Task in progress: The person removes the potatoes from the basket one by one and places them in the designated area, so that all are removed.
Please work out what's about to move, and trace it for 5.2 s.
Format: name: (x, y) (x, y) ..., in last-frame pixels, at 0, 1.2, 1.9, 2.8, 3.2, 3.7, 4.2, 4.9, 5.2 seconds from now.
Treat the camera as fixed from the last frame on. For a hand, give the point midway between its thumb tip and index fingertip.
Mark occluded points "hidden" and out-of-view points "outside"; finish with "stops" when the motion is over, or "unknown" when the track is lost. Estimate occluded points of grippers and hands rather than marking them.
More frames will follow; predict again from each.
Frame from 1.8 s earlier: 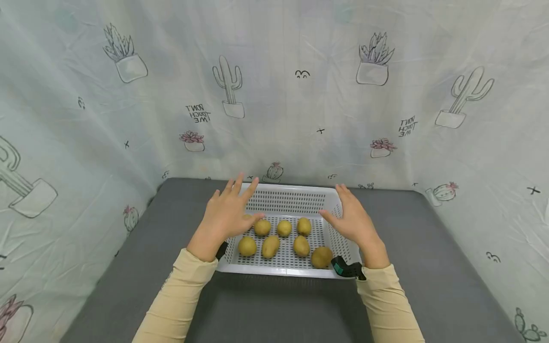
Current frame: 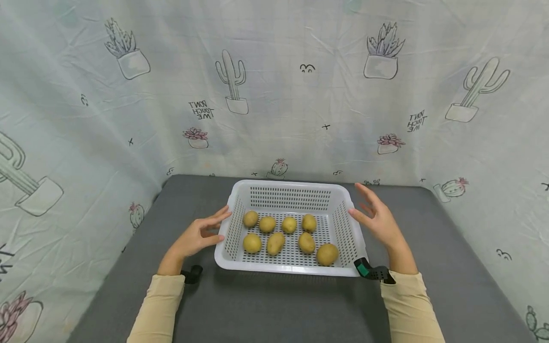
right hand: (352, 197) (341, 190) (330, 187) (319, 194) (317, 196) (313, 202) (308, 208) (306, 215) (306, 218)

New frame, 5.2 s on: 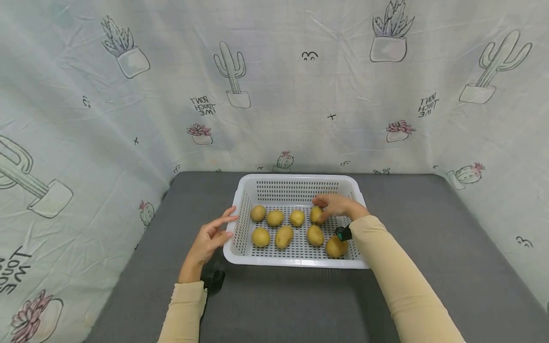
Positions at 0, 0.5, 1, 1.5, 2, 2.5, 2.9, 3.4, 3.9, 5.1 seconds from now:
small yellow potato: (317, 215) (317, 215) (316, 215) (315, 206) (317, 199) (319, 195) (319, 192) (326, 184) (351, 181) (390, 200)
right hand: (313, 212) (313, 214) (313, 215) (311, 207) (313, 200) (314, 196) (316, 193) (324, 184) (351, 180) (392, 201)

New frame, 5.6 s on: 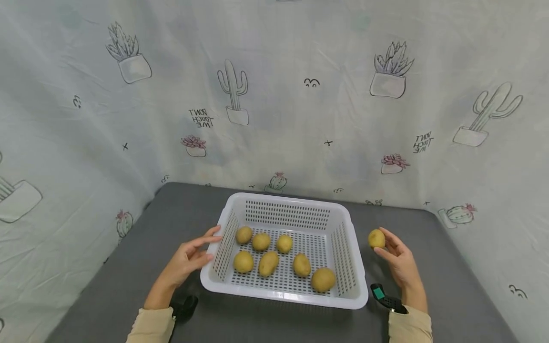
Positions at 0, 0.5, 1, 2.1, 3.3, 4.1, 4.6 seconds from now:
small yellow potato: (377, 239) (368, 247) stops
right hand: (377, 241) (368, 247) (367, 248) (379, 241) (361, 231) (333, 234) (319, 235)

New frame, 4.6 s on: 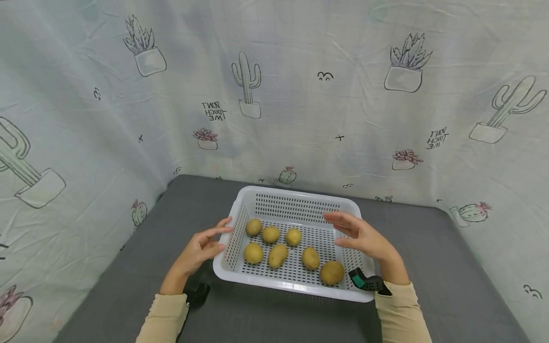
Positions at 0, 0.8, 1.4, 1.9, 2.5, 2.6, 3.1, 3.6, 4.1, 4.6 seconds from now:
right hand: (329, 230) (318, 257) (320, 268) (322, 268) (325, 269) (325, 270) (327, 271) (328, 271) (327, 273) (328, 277)

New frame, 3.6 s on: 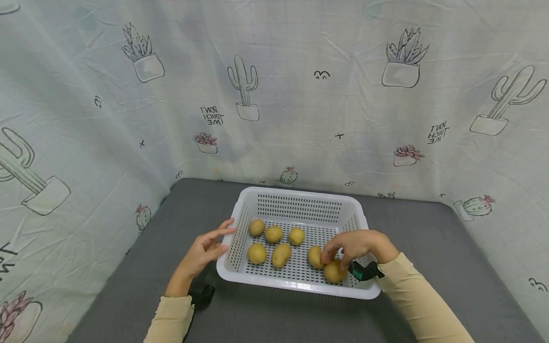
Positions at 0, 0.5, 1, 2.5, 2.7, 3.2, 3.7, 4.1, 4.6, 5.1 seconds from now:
large oval potato: (335, 271) (334, 270) (334, 272) (327, 269) (325, 265) (323, 260) (323, 252) (326, 244) (335, 233) (356, 226)
right hand: (331, 269) (330, 271) (331, 275) (323, 271) (320, 266) (319, 261) (319, 252) (321, 244) (333, 234) (355, 226)

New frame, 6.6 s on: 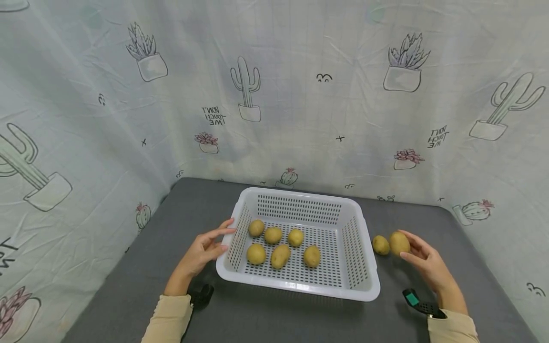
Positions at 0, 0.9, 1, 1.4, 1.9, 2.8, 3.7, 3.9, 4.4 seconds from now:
right hand: (400, 244) (400, 246) (399, 246) (400, 246) (399, 245) (407, 245) (392, 218) (384, 212) (367, 201)

